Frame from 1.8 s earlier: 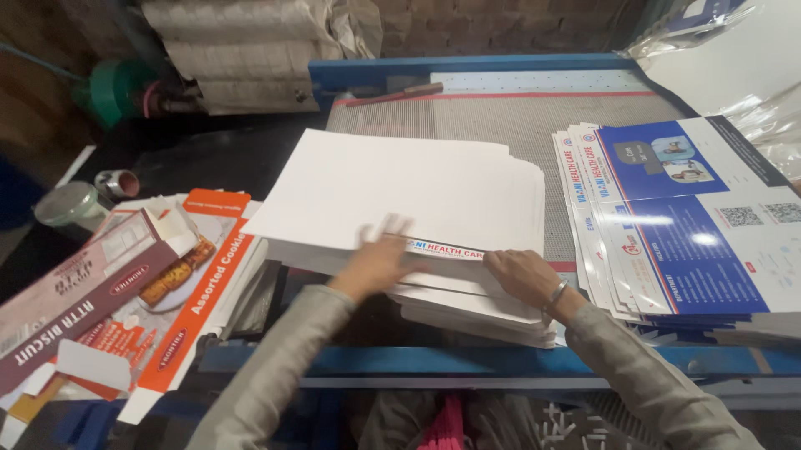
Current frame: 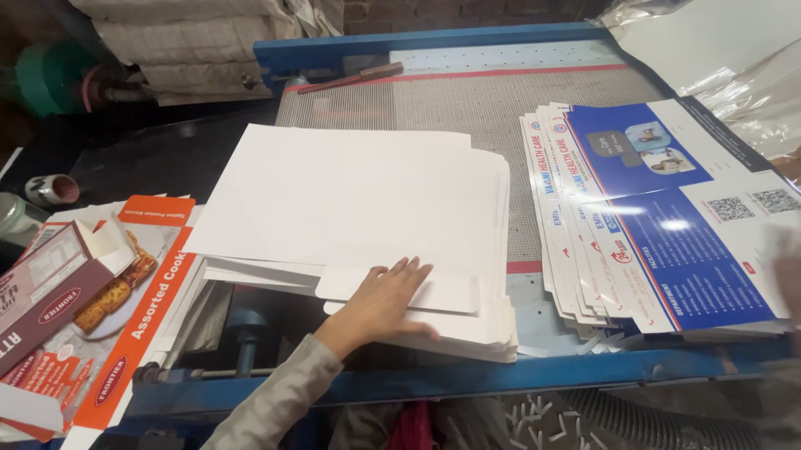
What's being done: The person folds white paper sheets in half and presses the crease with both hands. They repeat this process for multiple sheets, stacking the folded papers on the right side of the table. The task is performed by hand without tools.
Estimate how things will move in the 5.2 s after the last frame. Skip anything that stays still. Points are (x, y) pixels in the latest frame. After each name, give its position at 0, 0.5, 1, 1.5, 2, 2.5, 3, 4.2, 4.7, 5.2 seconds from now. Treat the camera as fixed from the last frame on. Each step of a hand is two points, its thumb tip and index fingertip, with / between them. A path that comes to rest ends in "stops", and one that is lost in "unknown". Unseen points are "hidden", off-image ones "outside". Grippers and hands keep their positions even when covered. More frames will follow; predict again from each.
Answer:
left hand: (438, 344)/(425, 266) (462, 310)/(443, 268) (447, 274)/(449, 262) (446, 282)/(450, 273) (445, 284)/(447, 275) (446, 285)/(445, 276) (459, 275)/(458, 262) (402, 234)/(400, 212) (398, 239)/(398, 214) (446, 244)/(445, 216)

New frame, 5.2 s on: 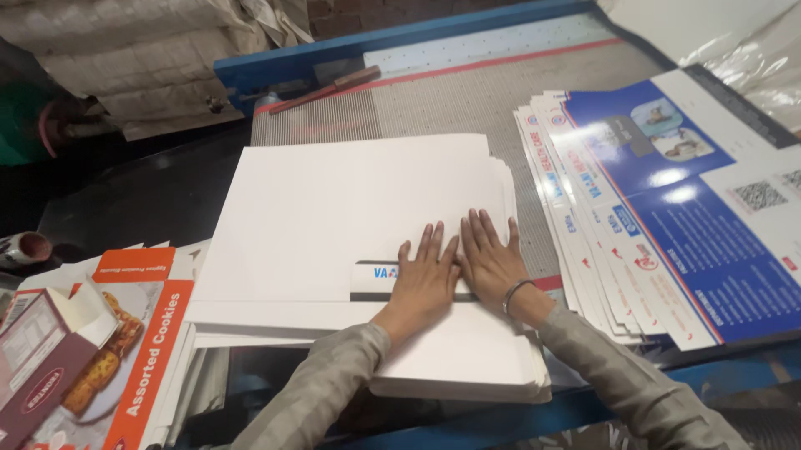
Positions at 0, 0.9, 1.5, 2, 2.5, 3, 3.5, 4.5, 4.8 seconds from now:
white folder sheet with blue printed side: (357, 225) (359, 242) (354, 286) (358, 303) (358, 306) (372, 306) (370, 318) (728, 190) (735, 191)
left hand: (457, 269)/(452, 236) (486, 337)/(474, 289) (466, 392)/(472, 363) (485, 409)/(472, 395) (482, 445)/(469, 449) (483, 443)/outside (412, 435)/(407, 416) (345, 354)/(314, 329) (342, 347)/(325, 325)
right hand: (458, 256)/(462, 219) (491, 334)/(487, 309) (491, 411)/(480, 381) (485, 382)/(495, 382) (493, 421)/(491, 416) (489, 431)/(483, 424) (506, 447)/(502, 442) outside outside

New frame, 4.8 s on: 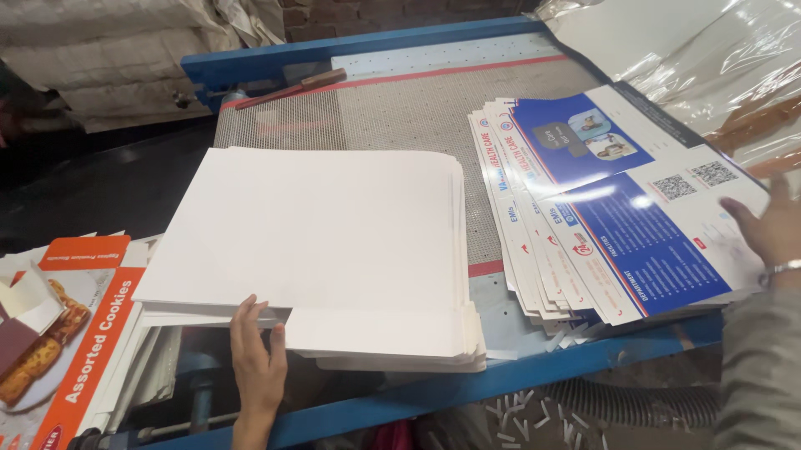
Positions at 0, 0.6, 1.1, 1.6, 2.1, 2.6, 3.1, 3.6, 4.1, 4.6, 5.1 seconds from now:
white folder sheet with blue printed side: (638, 194) (626, 203) (627, 195) (619, 201) (621, 200) (632, 200) (627, 201) (628, 199) (622, 200) (618, 194) (596, 224)
left hand: (279, 324)/(264, 306) (278, 324)/(280, 314) (278, 323)/(282, 318) (275, 328)/(281, 321) (274, 328)/(280, 323) (273, 327)/(280, 322) (273, 325)/(281, 321) (263, 330)/(274, 320) (275, 333)/(283, 324) (274, 337)/(281, 323) (388, 397)/(358, 324)
right hand: (716, 213)/(757, 191) (668, 232)/(704, 215) (670, 233)/(705, 215) (685, 230)/(712, 238) (691, 244)/(723, 230) (713, 241)/(727, 247) (679, 256)/(704, 247) (680, 256)/(727, 238) (663, 263)/(706, 254) (687, 250)/(738, 238) (459, 384)/(444, 325)

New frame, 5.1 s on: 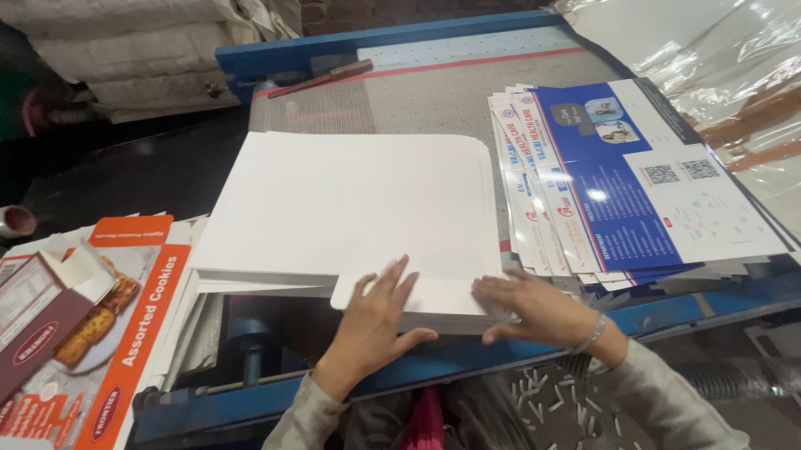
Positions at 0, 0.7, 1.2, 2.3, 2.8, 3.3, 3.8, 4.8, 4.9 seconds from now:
left hand: (434, 336)/(405, 274) (474, 270)/(461, 270) (457, 278)/(458, 271) (438, 312)/(450, 304) (441, 310)/(447, 302) (415, 301)/(413, 298) (419, 313)/(414, 307) (461, 261)/(455, 250) (462, 262)/(456, 241)
right hand: (493, 333)/(479, 282) (479, 257)/(483, 256) (469, 280)/(471, 259) (463, 304)/(457, 291) (459, 304)/(458, 289) (610, 317)/(620, 311) (446, 307)/(447, 299) (466, 274)/(470, 266) (477, 253)/(471, 244)

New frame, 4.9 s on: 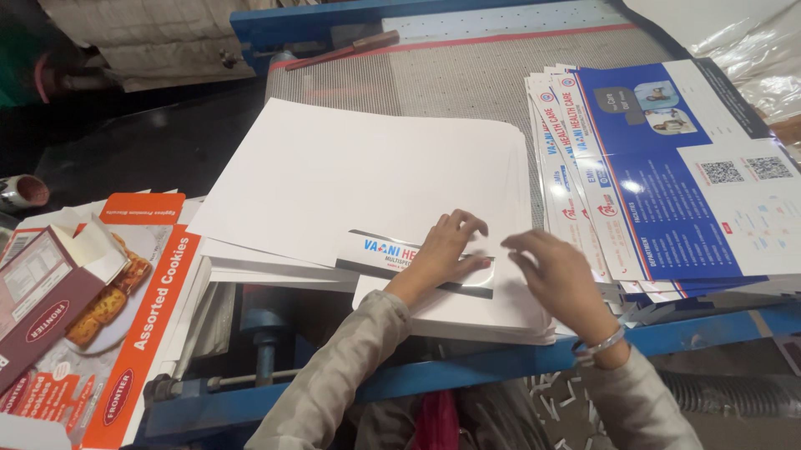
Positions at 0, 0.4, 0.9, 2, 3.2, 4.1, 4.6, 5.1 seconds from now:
white folder sheet with blue printed side: (367, 190) (363, 190) (364, 187) (381, 194) (383, 246) (712, 165) (694, 172) (694, 172)
left hand: (488, 262)/(482, 240) (478, 261)/(476, 238) (471, 245)/(471, 216) (471, 275)/(470, 241) (451, 339)/(455, 326) (382, 301)/(348, 249) (470, 340)/(440, 264) (472, 345)/(447, 279)
right hand: (509, 257)/(503, 247) (478, 286)/(471, 265) (444, 333)/(484, 255) (466, 333)/(468, 312) (517, 348)/(513, 338) outside (649, 239)/(700, 206) (495, 336)/(493, 280)

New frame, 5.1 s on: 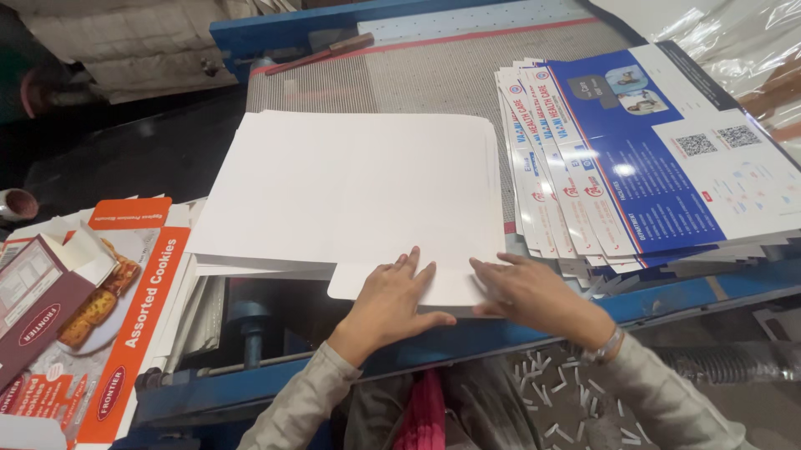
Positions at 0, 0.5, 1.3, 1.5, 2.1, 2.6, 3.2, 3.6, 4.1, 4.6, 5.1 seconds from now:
left hand: (454, 321)/(430, 261) (441, 245)/(436, 240) (493, 249)/(493, 240) (493, 249)/(492, 242) (495, 244)/(488, 238) (497, 249)/(488, 241) (497, 249)/(495, 239) (496, 247)/(490, 239) (494, 247)/(479, 246) (492, 246)/(481, 241) (441, 221)/(451, 192)
right hand: (476, 311)/(473, 259) (498, 235)/(495, 234) (503, 240)/(503, 229) (500, 240)/(501, 229) (500, 239)/(498, 229) (503, 237)/(502, 228) (503, 238)/(503, 229) (499, 239)/(499, 231) (607, 286)/(620, 274) (491, 257)/(494, 246) (488, 238)/(495, 238)

